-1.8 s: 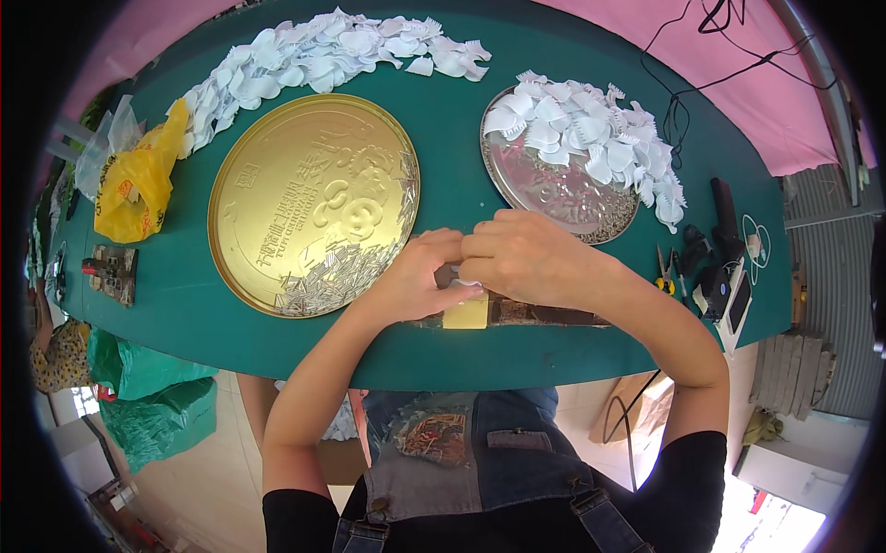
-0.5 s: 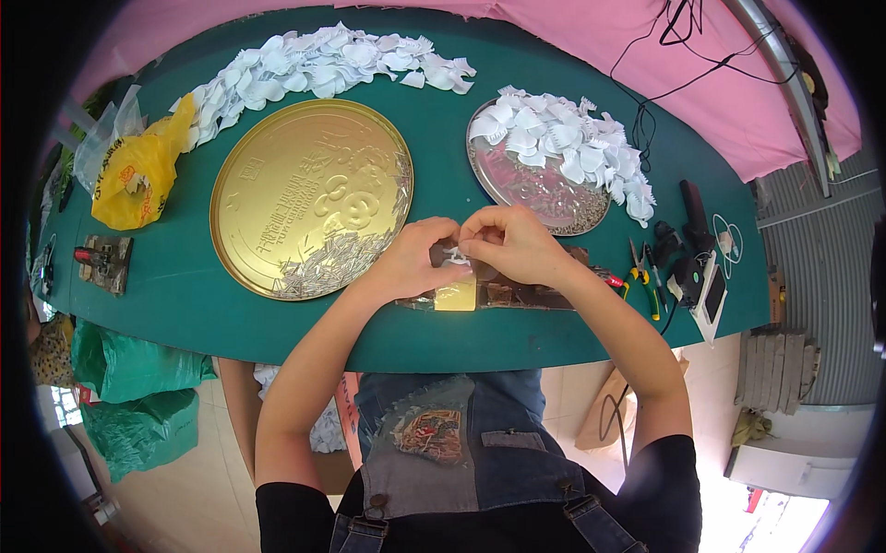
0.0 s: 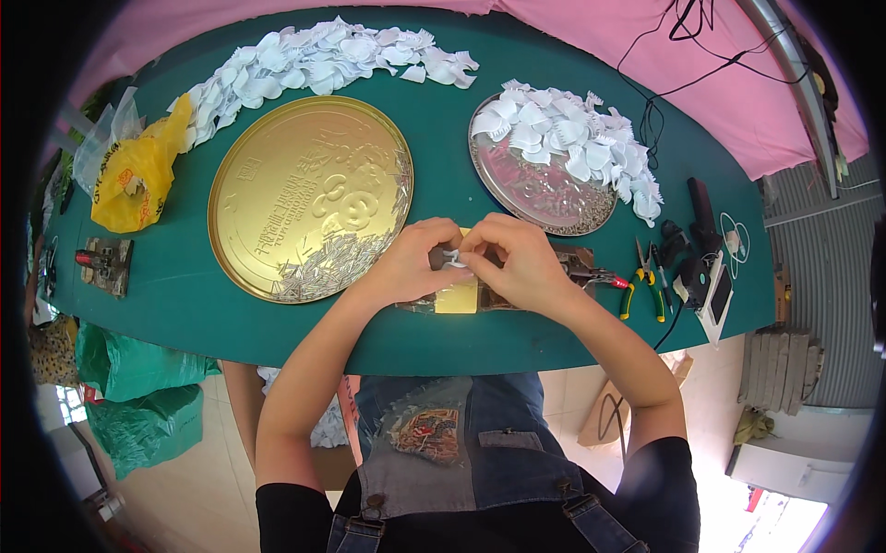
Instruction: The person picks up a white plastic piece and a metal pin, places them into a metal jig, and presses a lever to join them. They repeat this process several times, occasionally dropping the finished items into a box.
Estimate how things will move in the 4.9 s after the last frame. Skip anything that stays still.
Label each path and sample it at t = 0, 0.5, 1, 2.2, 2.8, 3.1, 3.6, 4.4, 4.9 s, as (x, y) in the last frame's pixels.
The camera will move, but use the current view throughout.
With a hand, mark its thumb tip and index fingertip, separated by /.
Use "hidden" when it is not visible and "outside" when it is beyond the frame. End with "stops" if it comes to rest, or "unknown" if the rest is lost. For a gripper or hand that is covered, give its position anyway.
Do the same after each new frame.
white plastic hair claw clip: (454, 259) (454, 257) (449, 257) (448, 265) (454, 263) (348, 309) hidden hidden hidden
white plastic clip half: hidden hidden hidden hidden hidden hidden hidden (432, 159) (457, 276)
left hand: (467, 278)/(454, 256) (466, 276)/(457, 254) (463, 279)/(452, 256) (456, 279)/(454, 261) (462, 273)/(455, 258) (362, 319)/(344, 292) (285, 214)/(280, 193) (434, 167)/(433, 146) (456, 279)/(453, 265)
right hand: (471, 263)/(473, 255) (473, 276)/(468, 260) (473, 275)/(465, 267) (617, 246)/(618, 228) (628, 218)/(632, 181) (593, 229)/(594, 198) (580, 224)/(580, 202) (585, 190)/(592, 187) (573, 176)/(585, 176)

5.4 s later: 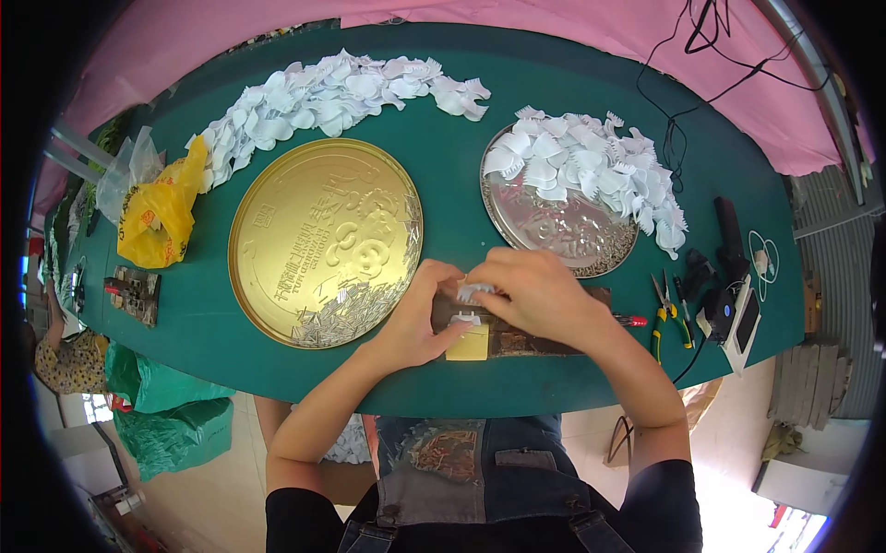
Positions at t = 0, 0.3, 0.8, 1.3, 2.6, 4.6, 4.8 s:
white plastic clip half: (473, 292) (471, 297) (468, 304) (471, 306) (462, 301) (466, 308) (464, 308)
thin metal pin: hidden hidden (407, 220) (432, 256) (465, 302) hidden hidden
small metal spring: hidden hidden hidden hidden hidden (581, 233) (542, 251)
left hand: (464, 326)/(462, 282) (466, 326)/(465, 273) (469, 326)/(470, 301) (471, 329)/(474, 305) (473, 327)/(475, 266) (469, 326)/(470, 307) (467, 327)/(469, 307)
right hand: (481, 294)/(475, 280) (460, 319)/(456, 302) (408, 221)/(416, 218) (436, 259)/(442, 249) (472, 309)/(476, 303) (580, 237)/(578, 233) (546, 256)/(541, 251)

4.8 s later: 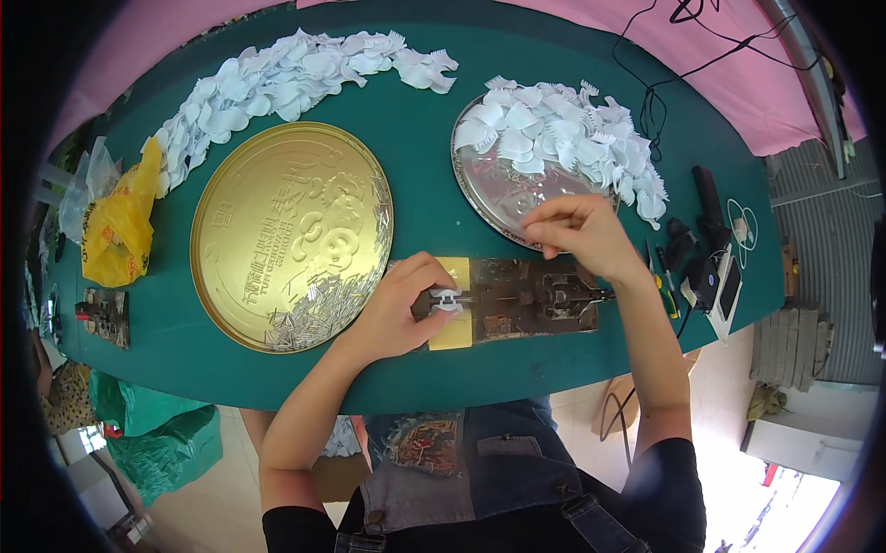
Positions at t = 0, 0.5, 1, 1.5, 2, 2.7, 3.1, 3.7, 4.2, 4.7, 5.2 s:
small metal spring: (525, 228) (487, 249) (460, 286) (445, 298) (445, 299) hidden hidden (465, 290) (465, 282) (450, 297) (448, 297)
right hand: (529, 233)/(524, 227) (495, 250)/(485, 245) (467, 286)/(465, 282) (458, 300)/(461, 299) (464, 314)/(449, 303) (465, 314)/(452, 305) (464, 315)/(453, 304) (472, 296)/(474, 288) (476, 284)/(471, 275) (464, 302)/(460, 292) (459, 302)/(461, 297)

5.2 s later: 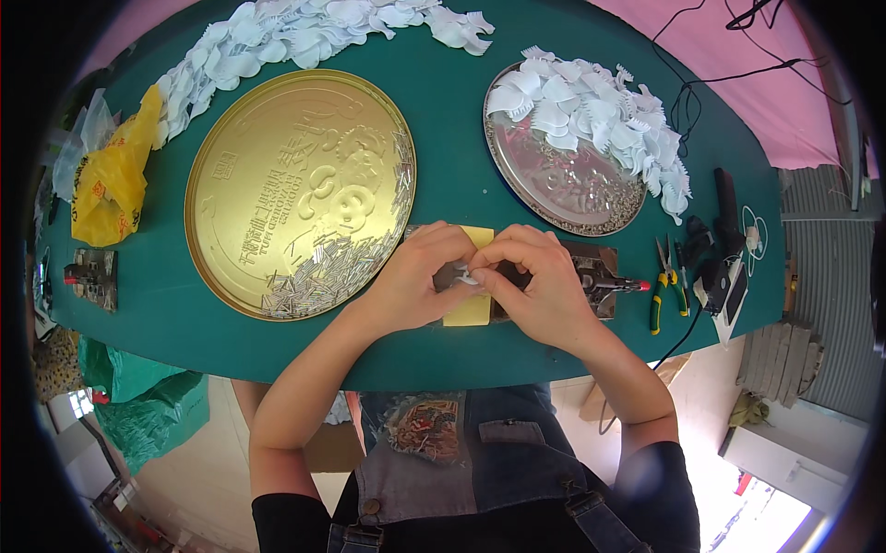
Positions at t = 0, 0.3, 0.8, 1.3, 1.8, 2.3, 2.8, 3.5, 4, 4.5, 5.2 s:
toggle press lever with red tip: (638, 285) (638, 285) (638, 285) (638, 285) (638, 285) (638, 285) (628, 286) (611, 283) (639, 288) stops
white plastic clip half: (468, 281) (470, 280) (466, 280) (462, 279) (457, 278) (456, 277) (464, 278) (455, 276) (459, 272) (269, 402) hidden
white plastic clip half: (464, 270) (466, 269) (464, 271) (463, 267) (460, 266) (460, 264) (464, 269) (456, 267) (459, 262) (264, 392) hidden
left hand: (479, 289)/(467, 270) (479, 289)/(469, 269) (471, 288)/(472, 267) (467, 286)/(468, 271) (464, 285)/(468, 268) (460, 285)/(466, 265) (468, 283)/(468, 268) (462, 283)/(459, 269) (466, 281)/(465, 264) (281, 410)/(262, 384) (315, 65)/(300, 59)
right hand: (481, 276)/(482, 271) (483, 275)/(482, 270) (482, 284)/(482, 275) (486, 286)/(476, 279) (484, 287)/(470, 282) (482, 288)/(469, 282) (618, 254)/(625, 263) (597, 305)/(593, 255) (682, 231)/(692, 210) (618, 265)/(622, 229) (626, 234)/(627, 213)

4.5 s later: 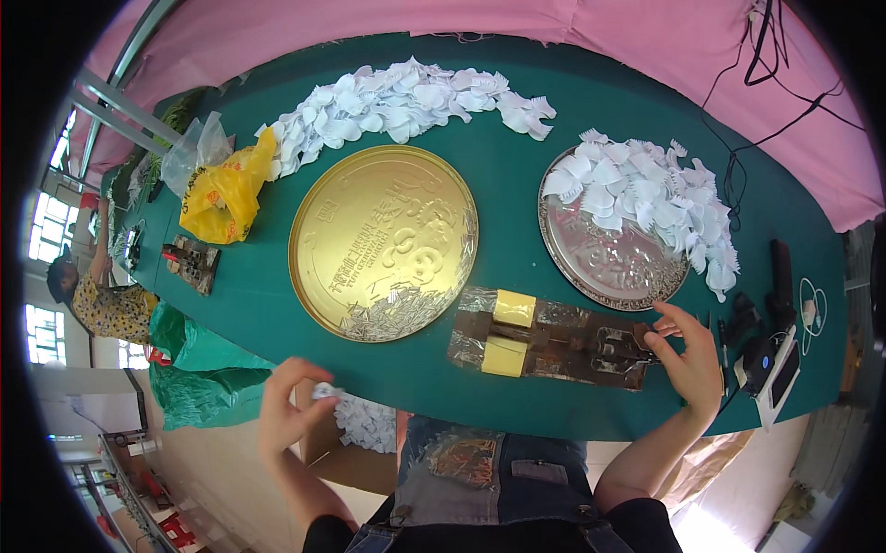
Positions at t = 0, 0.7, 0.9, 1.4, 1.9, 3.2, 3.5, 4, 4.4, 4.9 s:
white plastic clip half: hidden hidden (388, 127) (499, 353) (508, 335) (517, 340) stops
white plastic clip half: hidden hidden hidden hidden (607, 221) (517, 328) stops
thin metal pin: hidden hidden hidden hidden hidden hidden hidden hidden (448, 241) (512, 304)
left hand: (333, 405)/(325, 380) (409, 136)/(396, 128) (386, 131)/(385, 125) (497, 358)/(512, 353) (502, 342)/(516, 308) (507, 344)/(518, 324) stops
right hand: (647, 338)/(656, 305) (661, 309)/(663, 289) (659, 301)/(662, 287) (645, 254)/(645, 247) (610, 226)/(621, 224) (470, 249)/(471, 248) (471, 252)/(473, 250) (475, 256)/(476, 248) (467, 251)/(467, 248) (520, 307)/(525, 296)

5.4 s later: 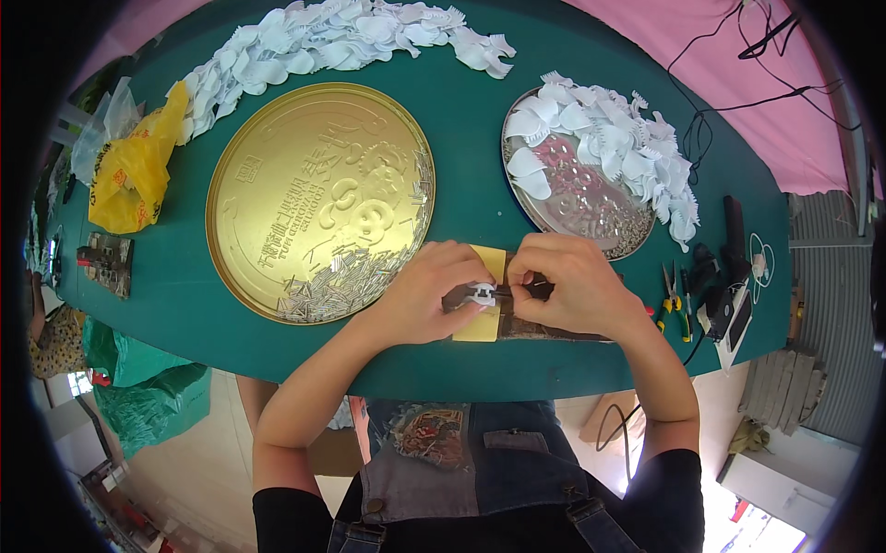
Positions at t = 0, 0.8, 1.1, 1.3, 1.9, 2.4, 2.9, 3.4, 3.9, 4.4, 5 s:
white plastic clip half: (483, 300) (480, 301) (478, 301) (478, 301) (481, 299) (476, 299) (474, 298) (476, 302) (481, 295) (512, 290) hidden
white plastic clip half: (483, 288) (480, 289) (478, 288) (479, 289) (482, 288) (476, 288) (476, 287) (477, 290) (477, 284) (507, 277) hidden
thin metal pin: (509, 285) (540, 289) (539, 272) (502, 298) (498, 292) hidden hidden hidden hidden hidden hidden
small metal spring: hidden hidden hidden hidden hidden hidden (605, 232) (517, 269) (481, 283) hidden hidden
left hand: (474, 308)/(484, 286) (470, 307)/(482, 288) (468, 308)/(480, 289) (468, 310)/(479, 288) (473, 308)/(485, 289) (473, 308)/(483, 289) (473, 305)/(482, 289) (469, 310)/(483, 289) (475, 303)/(477, 283) (513, 305)/(502, 286) (520, 269)/(510, 246)
right hand: (519, 291)/(524, 283) (552, 290)/(550, 285) (552, 286)/(552, 282) (519, 308)/(520, 304) (516, 292)/(520, 287) (607, 241)/(611, 230) (611, 239)/(613, 234) (532, 270)/(534, 264) (494, 289)/(496, 284) (519, 279)/(520, 275) (511, 255)/(513, 236)

